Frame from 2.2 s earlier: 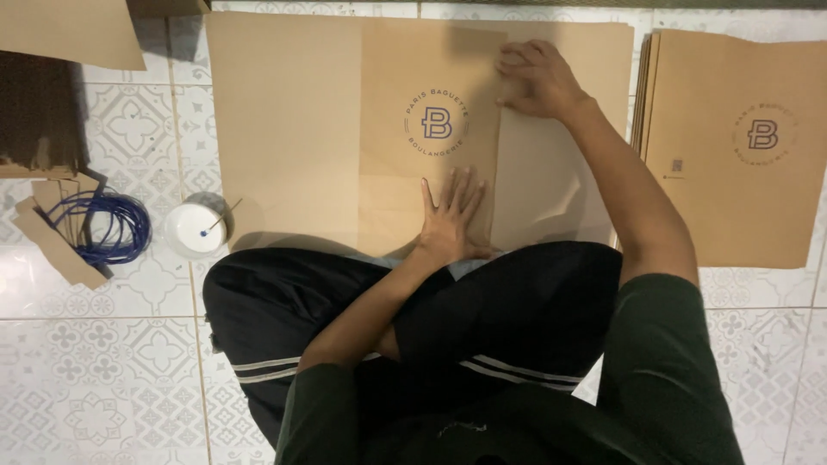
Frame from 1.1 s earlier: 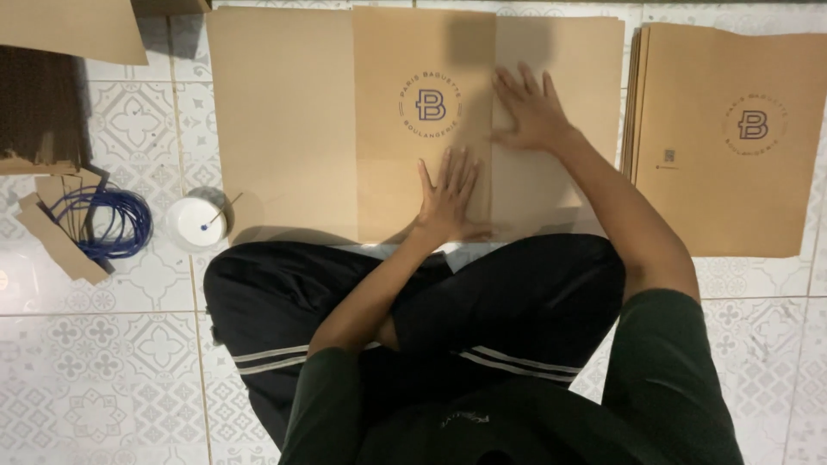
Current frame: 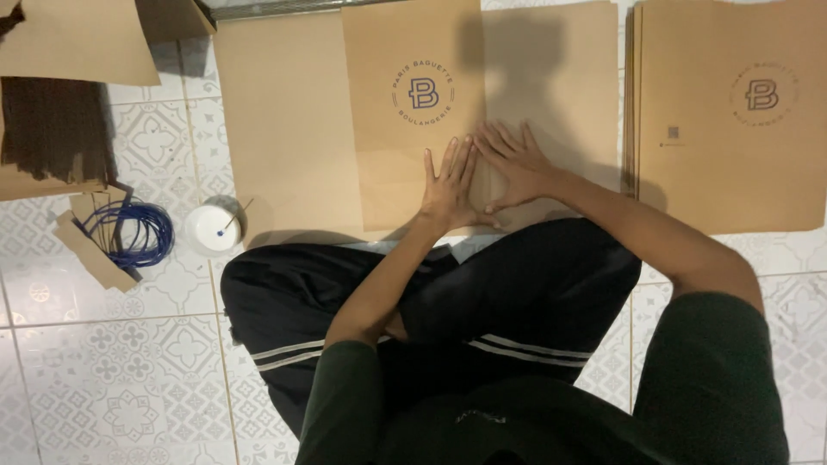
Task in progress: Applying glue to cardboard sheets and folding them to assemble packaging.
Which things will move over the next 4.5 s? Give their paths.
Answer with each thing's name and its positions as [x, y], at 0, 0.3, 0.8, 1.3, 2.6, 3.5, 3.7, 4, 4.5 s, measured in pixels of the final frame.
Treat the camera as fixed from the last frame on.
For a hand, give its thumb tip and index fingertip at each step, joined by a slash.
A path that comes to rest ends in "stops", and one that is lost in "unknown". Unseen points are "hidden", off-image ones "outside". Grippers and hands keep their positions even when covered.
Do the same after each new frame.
brown Paris Baguette paper bag: [419, 115] [420, 119] [424, 111] [445, 126] [479, 113] [468, 107] [474, 104] stops
left hand: [498, 221]/[475, 149] [503, 222]/[490, 159] [497, 212]/[510, 177] [433, 188]/[418, 141] [402, 157]/[378, 117] [448, 170]/[439, 141] [452, 164]/[439, 132] [450, 164]/[436, 134] [397, 171]/[399, 146]
right hand: [485, 213]/[474, 139] [496, 137]/[482, 102] [474, 30]/outside [461, 156]/[454, 118] [523, 120]/[543, 79] [392, 128]/[385, 86] [390, 128]/[378, 88] [385, 127]/[375, 89] [395, 143]/[378, 94]

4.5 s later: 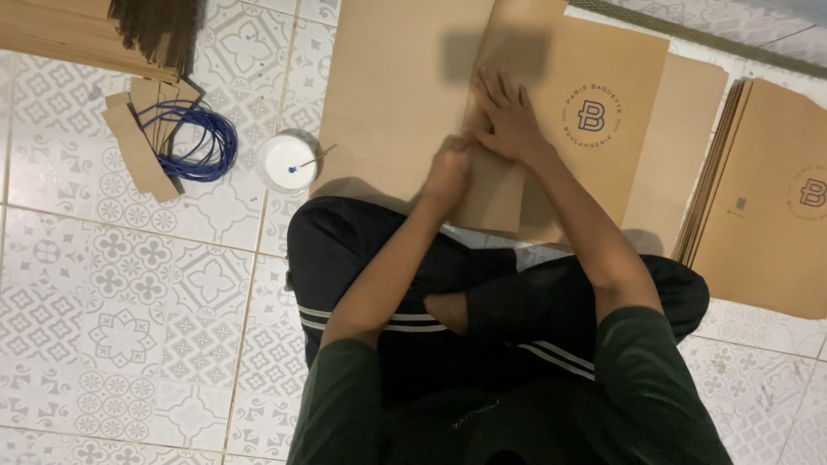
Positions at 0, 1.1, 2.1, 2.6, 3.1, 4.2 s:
left hand: [463, 162]/[473, 138] [466, 137]/[464, 117] [461, 137]/[469, 104] [483, 169]/[469, 109] [476, 172]/[475, 117] [477, 158]/[474, 141]
right hand: [470, 134]/[473, 81] [461, 48]/[478, 15] [473, 34]/outside [469, 67]/[475, 22] [471, 31]/[479, 24] [459, 114]/[471, 47]

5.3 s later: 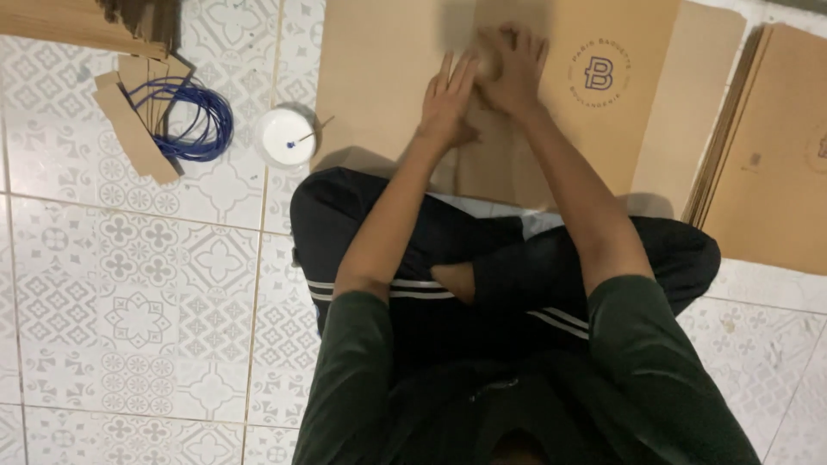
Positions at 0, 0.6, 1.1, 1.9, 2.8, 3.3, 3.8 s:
brown Paris Baguette paper bag: [563, 89] [557, 103] [553, 99] [542, 83] [537, 129] [490, 93] [492, 49]
left hand: [476, 136]/[475, 60] [493, 109]/[476, 85] [472, 102]/[464, 61] [467, 89]/[442, 57] [447, 96]/[429, 91] [361, 122]/[335, 78] [416, 164]/[429, 69]
right hand: [471, 68]/[482, 28] [441, 174]/[464, 117] [453, 204]/[440, 172] [434, 191]/[427, 180] [483, 251]/[485, 253] [541, 199]/[542, 193] [525, 161]/[539, 84]

